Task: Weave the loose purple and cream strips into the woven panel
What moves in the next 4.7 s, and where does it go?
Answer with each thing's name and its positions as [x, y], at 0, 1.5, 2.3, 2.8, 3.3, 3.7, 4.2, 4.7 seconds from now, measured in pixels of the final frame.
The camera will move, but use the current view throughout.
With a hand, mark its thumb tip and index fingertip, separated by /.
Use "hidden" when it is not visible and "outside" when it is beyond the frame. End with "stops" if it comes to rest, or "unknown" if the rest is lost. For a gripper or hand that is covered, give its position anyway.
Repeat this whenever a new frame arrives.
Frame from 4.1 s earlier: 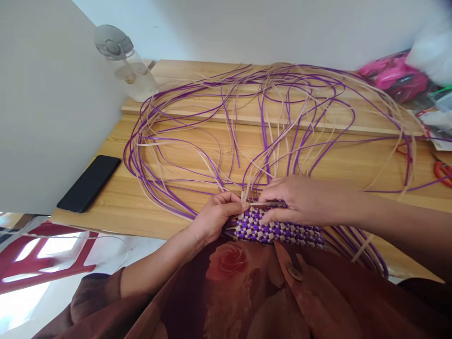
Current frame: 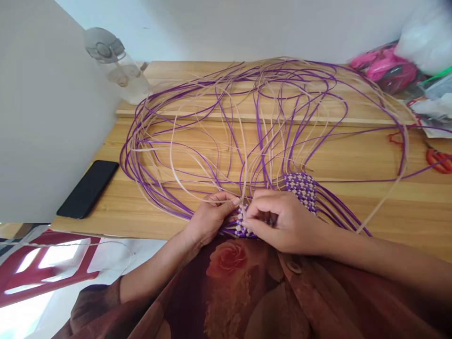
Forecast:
purple and cream woven panel: [286, 202] [283, 205] [281, 211] [280, 214] [279, 210] [280, 207] [276, 209] [278, 205]
cream weaving strip: [244, 174] [245, 185] [256, 161] [251, 164] [251, 164] hidden hidden hidden
cream weaving strip: [174, 169] [174, 170] [189, 172] [154, 172] [169, 147] hidden hidden hidden
left hand: [244, 201]/[239, 208] [248, 199]/[244, 206] [248, 198]/[242, 207] [147, 137]/[158, 152] [248, 194]/[236, 204] [270, 210]/[266, 211] [268, 206]/[264, 208] [271, 212]/[264, 211]
right hand: [248, 221]/[250, 224] [251, 213]/[253, 220] [259, 134]/[263, 139] [272, 194]/[278, 203] [279, 226]/[279, 224] [275, 217]/[276, 215] [275, 214]/[274, 213] [277, 213]/[277, 212]

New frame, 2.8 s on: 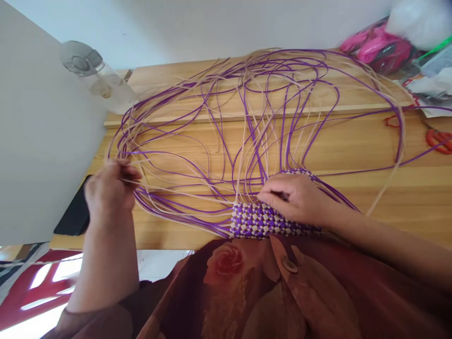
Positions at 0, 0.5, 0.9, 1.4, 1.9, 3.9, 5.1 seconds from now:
purple and cream woven panel: [272, 215] [271, 211] [272, 207] [269, 209] [270, 206] [273, 201] [278, 210]
cream weaving strip: [141, 184] [148, 159] hidden hidden hidden hidden hidden
purple weaving strip: hidden hidden hidden hidden hidden [255, 84] [376, 164]
left hand: [129, 150]/[144, 163] [237, 198]/[227, 209] [262, 211]/[260, 212] [259, 208]/[257, 209] [263, 213]/[256, 213] [257, 192]/[248, 210] [265, 207]/[260, 207]
right hand: [262, 195]/[270, 203] [271, 227]/[272, 225] [269, 217]/[269, 215] [268, 215]/[267, 214] [270, 213]/[270, 212] [250, 33]/[260, 87] [284, 174]/[278, 174]

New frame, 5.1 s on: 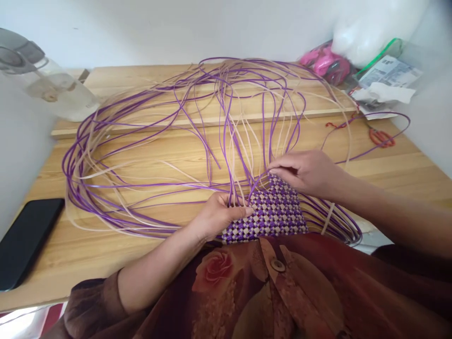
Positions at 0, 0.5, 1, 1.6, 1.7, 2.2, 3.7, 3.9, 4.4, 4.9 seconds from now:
purple and cream woven panel: [268, 212] [261, 209] [268, 219] [266, 217] [267, 215] [267, 217] [270, 210] [265, 224] [268, 214] [261, 216]
purple weaving strip: [346, 160] [324, 171] [338, 165] [337, 164] [339, 163] [336, 165] [293, 142] [380, 150] [380, 150] [387, 157]
left hand: [256, 211]/[250, 211] [259, 209]/[254, 208] [255, 210]/[247, 211] [255, 208]/[249, 210] [255, 208]/[249, 209] [255, 208]/[244, 214] [258, 206]/[249, 208] [258, 207]/[250, 209] [257, 207]/[250, 208] [257, 198]/[252, 203]
right hand: [270, 175]/[264, 176] [249, 215]/[238, 196] [246, 200]/[245, 198] [249, 196]/[244, 199] [250, 194]/[242, 200] [243, 194]/[243, 197] [298, 127]/[288, 131] [260, 202]/[250, 204] [249, 183]/[257, 186] [263, 201]/[271, 209]

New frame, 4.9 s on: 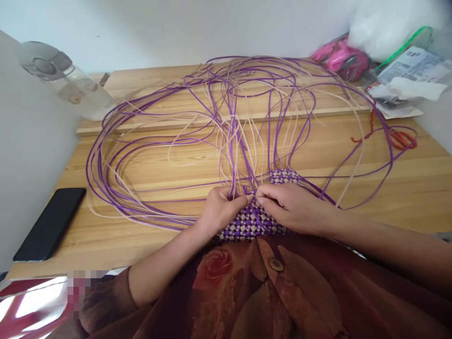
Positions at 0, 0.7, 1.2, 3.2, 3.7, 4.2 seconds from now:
purple and cream woven panel: [257, 215] [258, 212] [265, 217] [260, 221] [266, 212] [266, 212]
purple weaving strip: [388, 160] [392, 164] [278, 199] [307, 170] hidden hidden
right hand: [259, 200]/[268, 209] [269, 209]/[277, 216] [258, 193]/[256, 193] [242, 189]/[245, 194] unknown

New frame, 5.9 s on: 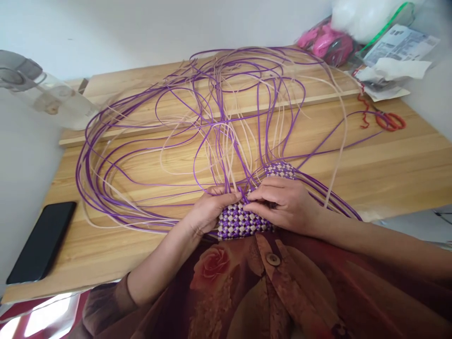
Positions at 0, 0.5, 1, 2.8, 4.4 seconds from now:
purple and cream woven panel: [253, 209] [253, 209] [255, 209] [266, 207] [262, 213]
purple weaving strip: [244, 198] [249, 204] [252, 209] hidden [329, 128]
right hand: [250, 208]/[252, 206] [256, 210]/[264, 214] [260, 220]/[268, 223] unknown

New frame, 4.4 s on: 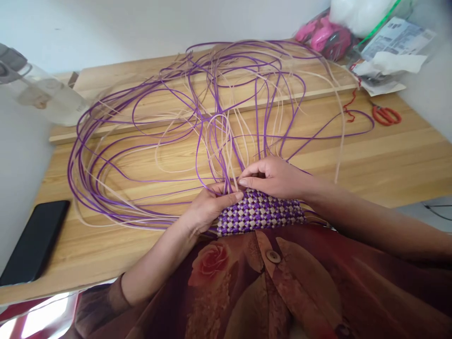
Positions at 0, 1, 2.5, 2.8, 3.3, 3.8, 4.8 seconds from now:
left hand: [245, 195]/[243, 195] [248, 200]/[244, 194] [245, 199]/[243, 201] [245, 200]/[241, 204] [244, 201]/[242, 205] [245, 204]/[241, 207] [245, 203]/[243, 202]

